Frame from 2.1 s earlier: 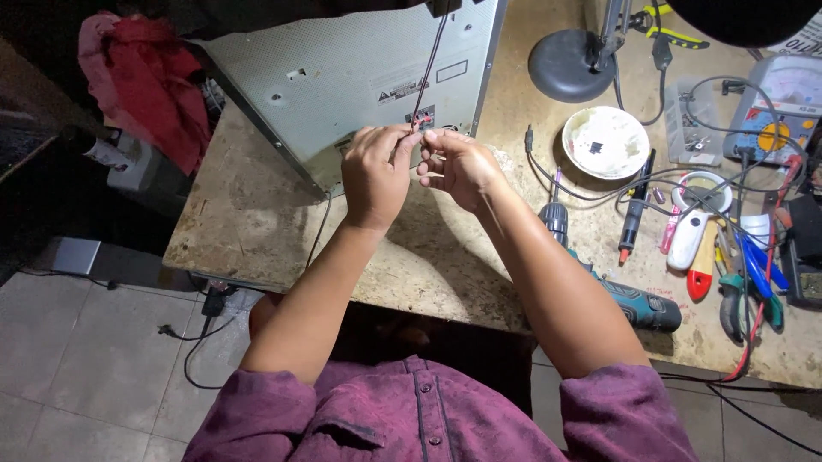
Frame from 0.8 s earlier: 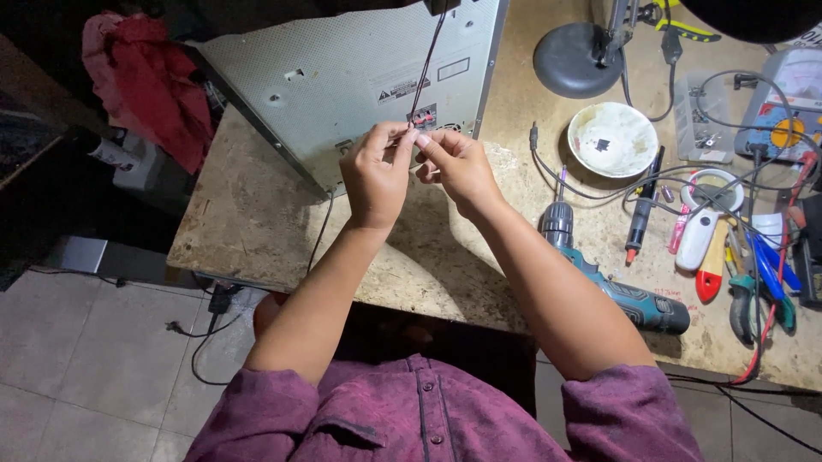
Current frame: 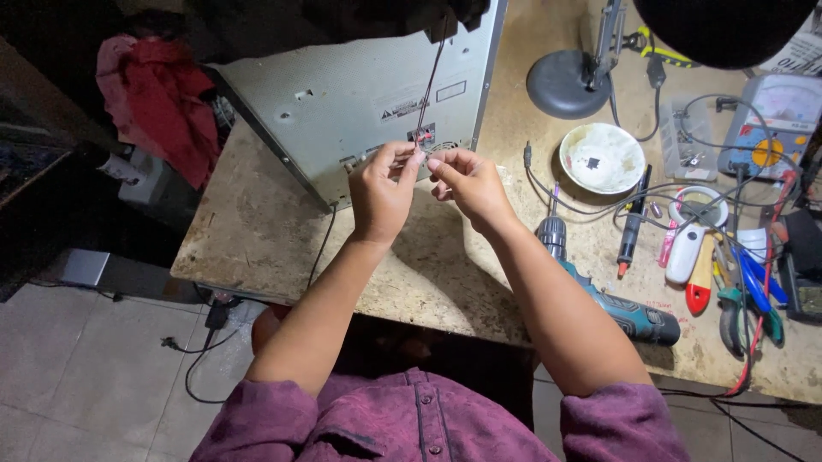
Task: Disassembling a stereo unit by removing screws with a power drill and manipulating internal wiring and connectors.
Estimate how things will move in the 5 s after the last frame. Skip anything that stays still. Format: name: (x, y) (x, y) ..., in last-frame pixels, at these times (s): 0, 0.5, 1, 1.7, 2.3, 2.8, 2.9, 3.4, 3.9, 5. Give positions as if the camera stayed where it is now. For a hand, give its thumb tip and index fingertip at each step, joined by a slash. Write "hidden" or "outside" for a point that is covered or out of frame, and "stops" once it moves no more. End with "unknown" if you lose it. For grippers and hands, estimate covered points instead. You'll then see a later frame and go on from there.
small black speaker: (340, 21) (340, 21) outside (307, 10) (360, 3) outside outside (631, 1) (561, 41) (519, 101)
thin red and black speaker wire: (421, 118) (346, 175) (346, 175) (346, 175) (346, 175) hidden hidden hidden hidden (504, 189)
left hand: (419, 153)/(412, 148) (386, 187)/(357, 150) (319, 63)/outside (288, 49)/outside (331, 48)/(257, 13) (505, 55)/outside (538, 63)/outside (596, 137)/(524, 71) (554, 169)/(512, 112) (505, 215)/(518, 202)
right hand: (428, 160)/(429, 161) (522, 70)/(492, 60) outside outside outside (647, 8)/outside (635, 56)/outside (553, 162)/(665, 65) (524, 158)/(583, 99) (563, 138)/(586, 107)

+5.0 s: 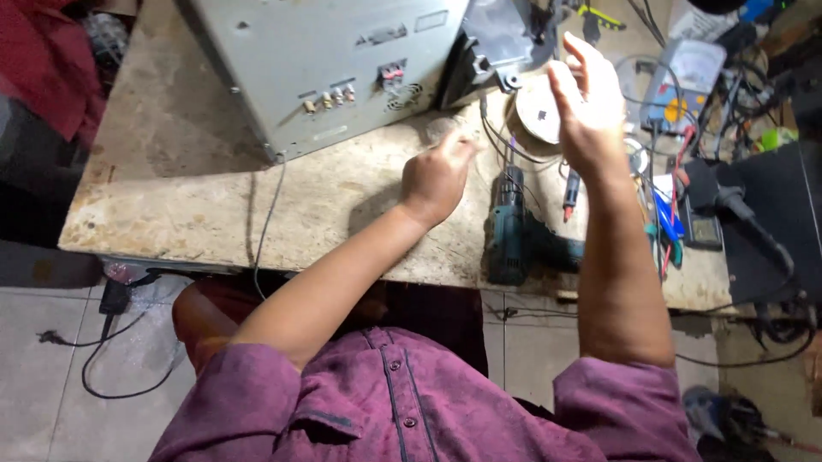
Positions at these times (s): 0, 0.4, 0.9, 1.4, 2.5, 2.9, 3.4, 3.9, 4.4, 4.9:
thin red and black speaker wire: (470, 131) (504, 163) (417, 110) (414, 117) (404, 115) stops
left hand: (468, 159)/(481, 145) (505, 183)/(509, 181) (428, 122)/(431, 122) (425, 129)/(427, 128) (395, 113)/(397, 115) (395, 115)/(391, 109) (398, 121)/(391, 113) (393, 122)/(391, 122) (393, 124)/(392, 125) (396, 115)/(397, 117)
right hand: (547, 71)/(564, 42) (602, 155)/(607, 137) (439, 121)/(443, 92) (406, 118)/(406, 106) (398, 131)/(403, 105) (400, 133)/(404, 104) (401, 143)/(404, 106) (400, 142)/(400, 108) (400, 142)/(400, 112) (404, 134)/(404, 100)

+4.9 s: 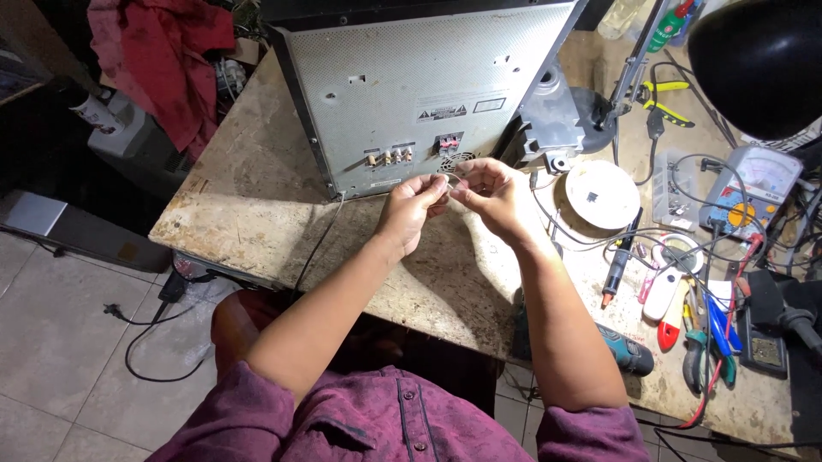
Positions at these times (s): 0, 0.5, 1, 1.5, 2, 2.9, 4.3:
thin red and black speaker wire: (455, 178) (465, 161) stops
left hand: (447, 178)/(447, 179) (455, 161)/(451, 179) (451, 158)/(450, 181) (448, 158)/(449, 177) (449, 158)/(453, 176) (449, 161)/(454, 173) (443, 191)/(444, 183)
right hand: (450, 195)/(456, 165) (457, 172)/(471, 150) (458, 167)/(473, 148) (459, 165)/(473, 147) (458, 163)/(472, 149) (464, 166)/(481, 151) (459, 161)/(478, 154)

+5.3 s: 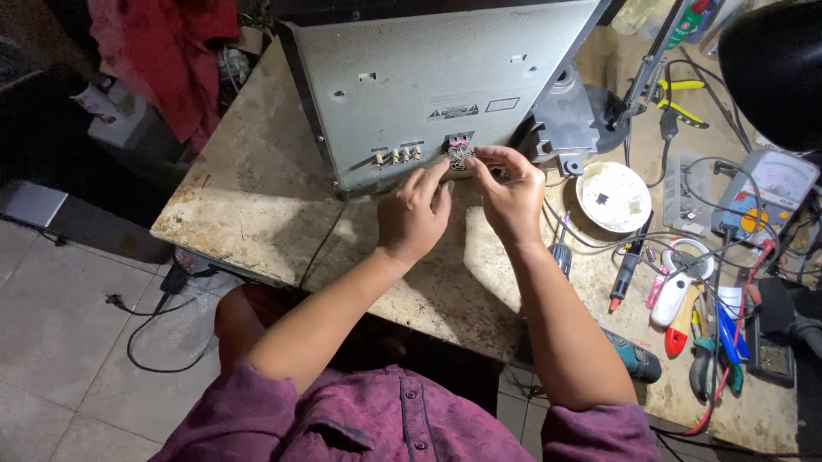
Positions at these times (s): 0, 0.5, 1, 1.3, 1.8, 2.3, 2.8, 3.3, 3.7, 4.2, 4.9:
left hand: (450, 189)/(448, 163) (467, 168)/(464, 157) (468, 168)/(460, 165) (465, 169)/(456, 165) (463, 173)/(457, 169) (459, 175)/(454, 174) (457, 176)/(455, 177) (450, 167)/(452, 170) (457, 155)/(447, 142) (467, 128)/(458, 104) (469, 124)/(453, 105)
right hand: (464, 158)/(476, 150) (469, 167)/(475, 160) (464, 171)/(471, 166) (462, 176)/(465, 169) (456, 182)/(462, 176) (458, 183)/(468, 173) (455, 184)/(469, 175) (461, 177)/(465, 173) (476, 163)/(482, 164) (473, 157)/(479, 161) (468, 153)/(473, 157)

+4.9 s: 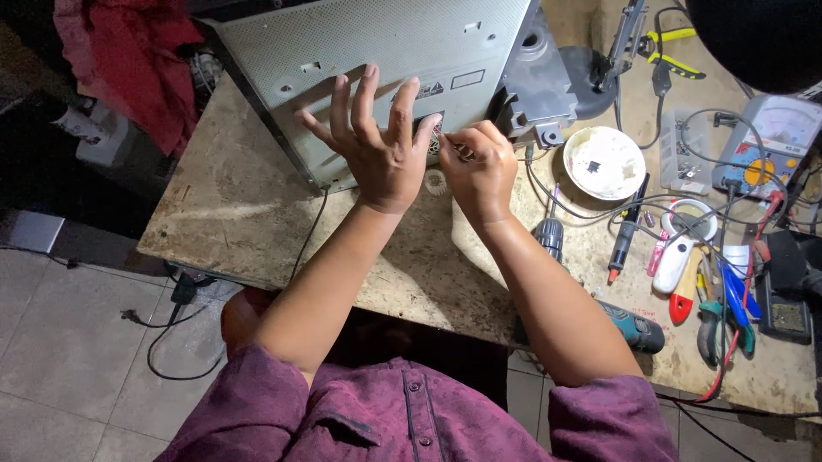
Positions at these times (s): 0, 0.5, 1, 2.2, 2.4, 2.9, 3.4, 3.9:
black stereo unit with silver back panel: (366, 67) (366, 67) (366, 67) (366, 67) (366, 67) (347, 8) (329, 23) (164, 23)
small black speaker: (537, 87) (537, 87) (537, 87) (536, 91) (541, 94) (537, 99) (523, 84) (414, 22)
left hand: (438, 104)/(413, 86) (438, 104)/(411, 85) (434, 127)/(443, 116) outside outside outside outside (77, 126)/outside
right hand: (440, 134)/(446, 138) (439, 137)/(442, 143) (480, 129)/(479, 131) (506, 117)/(581, 94) (505, 121)/(571, 94) (509, 123)/(567, 94) (502, 111)/(547, 66) (415, 49)/(407, 1)

